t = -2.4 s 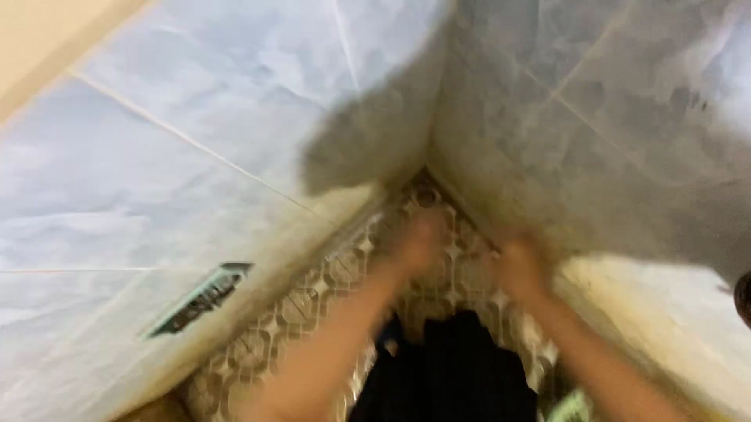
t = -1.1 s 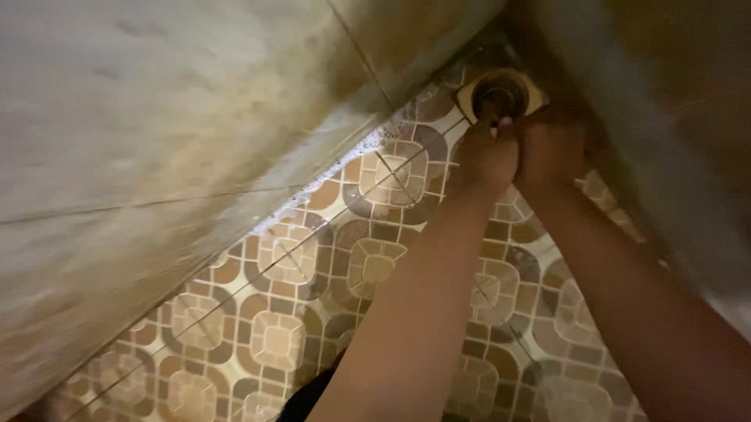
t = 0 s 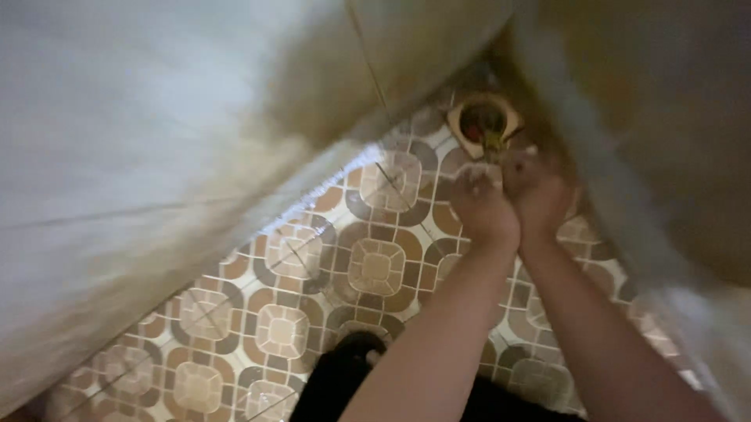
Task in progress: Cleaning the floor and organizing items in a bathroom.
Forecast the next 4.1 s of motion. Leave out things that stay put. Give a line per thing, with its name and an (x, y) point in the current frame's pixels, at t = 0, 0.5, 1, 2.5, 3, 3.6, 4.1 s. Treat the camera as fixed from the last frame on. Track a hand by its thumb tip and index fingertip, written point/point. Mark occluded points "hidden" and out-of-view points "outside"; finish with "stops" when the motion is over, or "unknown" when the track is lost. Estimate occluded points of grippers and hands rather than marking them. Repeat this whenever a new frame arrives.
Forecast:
yellow sachet wrapper: (493, 143) (728, 65) hidden hidden hidden outside outside
left hand: (482, 174)/(470, 162) (655, 156)/(749, 137) unknown
right hand: (509, 162)/(511, 161) outside unknown

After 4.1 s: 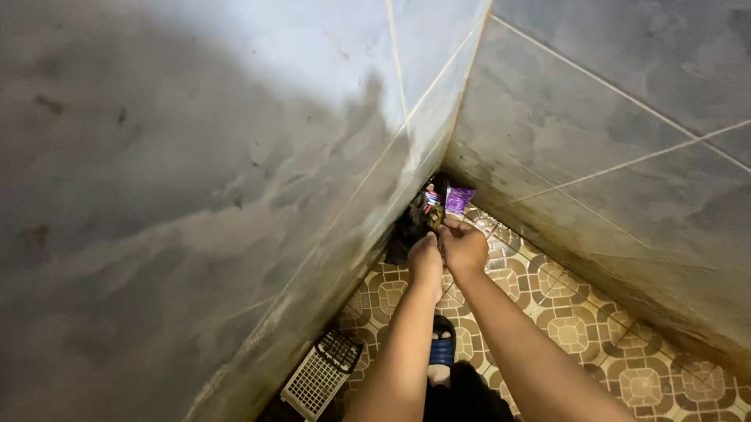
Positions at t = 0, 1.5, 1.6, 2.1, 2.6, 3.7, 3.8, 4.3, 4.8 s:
left hand: (431, 234)/(441, 236) outside unknown
right hand: (443, 226)/(445, 225) outside outside unknown

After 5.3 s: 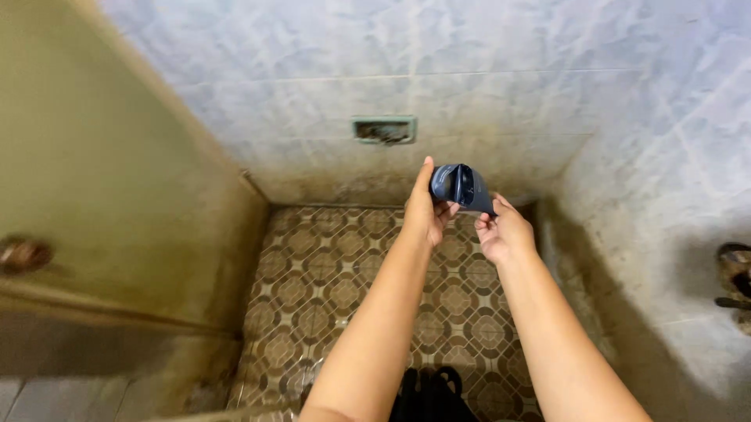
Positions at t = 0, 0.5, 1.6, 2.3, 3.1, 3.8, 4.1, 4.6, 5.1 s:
dark blue Kahf face wash tube: (462, 189) (261, 236) outside outside hidden hidden hidden hidden hidden
left hand: (427, 160)/(445, 176) (234, 216)/(254, 221) outside outside outside outside outside outside (124, 372)/(127, 362)
right hand: (496, 200)/(492, 191) (315, 217)/(319, 217) outside outside outside outside outside outside (106, 384)/(92, 370)

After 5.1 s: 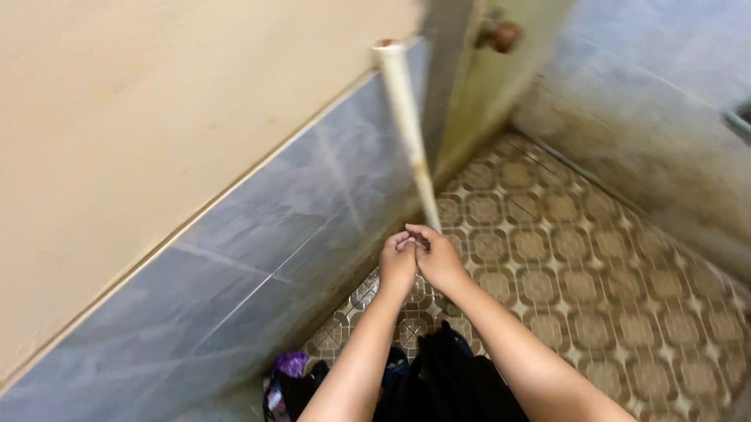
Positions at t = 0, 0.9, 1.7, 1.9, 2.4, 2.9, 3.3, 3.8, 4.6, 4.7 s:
stained pale blue water dipper: hidden outside outside outside outside outside outside outside outside (539, 416)
left hand: (410, 242)/(409, 234) outside/(621, 412) outside outside outside outside outside outside (576, 408)/(571, 400) (559, 400)/(551, 393)
right hand: (417, 248)/(410, 228) outside outside outside outside outside outside outside outside/(550, 421) (550, 410)/(539, 408)

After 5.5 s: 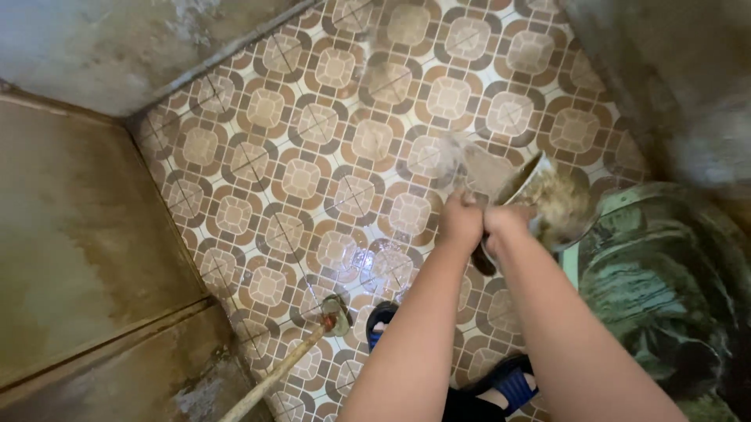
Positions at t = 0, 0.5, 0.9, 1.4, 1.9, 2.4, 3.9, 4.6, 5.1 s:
stained pale blue water dipper: (544, 202) (647, 148) (741, 221) (692, 246) (652, 241) (607, 191) (242, 314) (101, 211) (292, 143)
left hand: (473, 203)/(463, 187) (591, 208)/(588, 208) outside/(702, 267) (705, 298)/(664, 273) (665, 289)/(609, 261) (600, 241)/(558, 216) (292, 325)/(278, 344) (95, 207)/outside (279, 189)/(199, 185)
right hand: (484, 214)/(525, 209) (589, 209)/(610, 203) (733, 275)/(690, 275) (652, 284)/(662, 285) (628, 278)/(625, 288) (583, 269)/(587, 267) (245, 335)/(249, 340) (200, 231)/(199, 236) (311, 223)/(319, 208)

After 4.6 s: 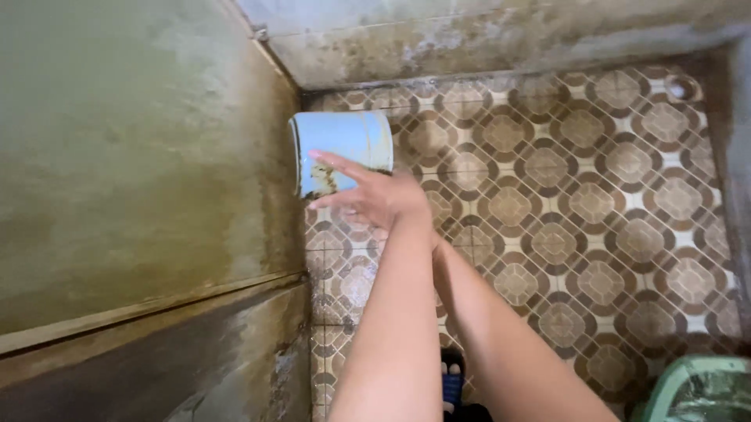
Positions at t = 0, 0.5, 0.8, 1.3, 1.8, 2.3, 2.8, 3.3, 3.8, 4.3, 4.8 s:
stained pale blue water dipper: (343, 152) (512, 184) (606, 242) outside outside outside hidden hidden hidden hidden hidden
left hand: (398, 161)/(304, 157) (521, 219)/(468, 185) (614, 280)/(577, 240) outside outside outside (477, 323)/(487, 306) (347, 380)/(354, 366) outside outside outside
right hand: (396, 207)/(383, 208) (503, 251)/(505, 242) (579, 303)/(585, 295) outside outside outside (503, 331)/(503, 322) (363, 369)/(366, 374) outside outside outside

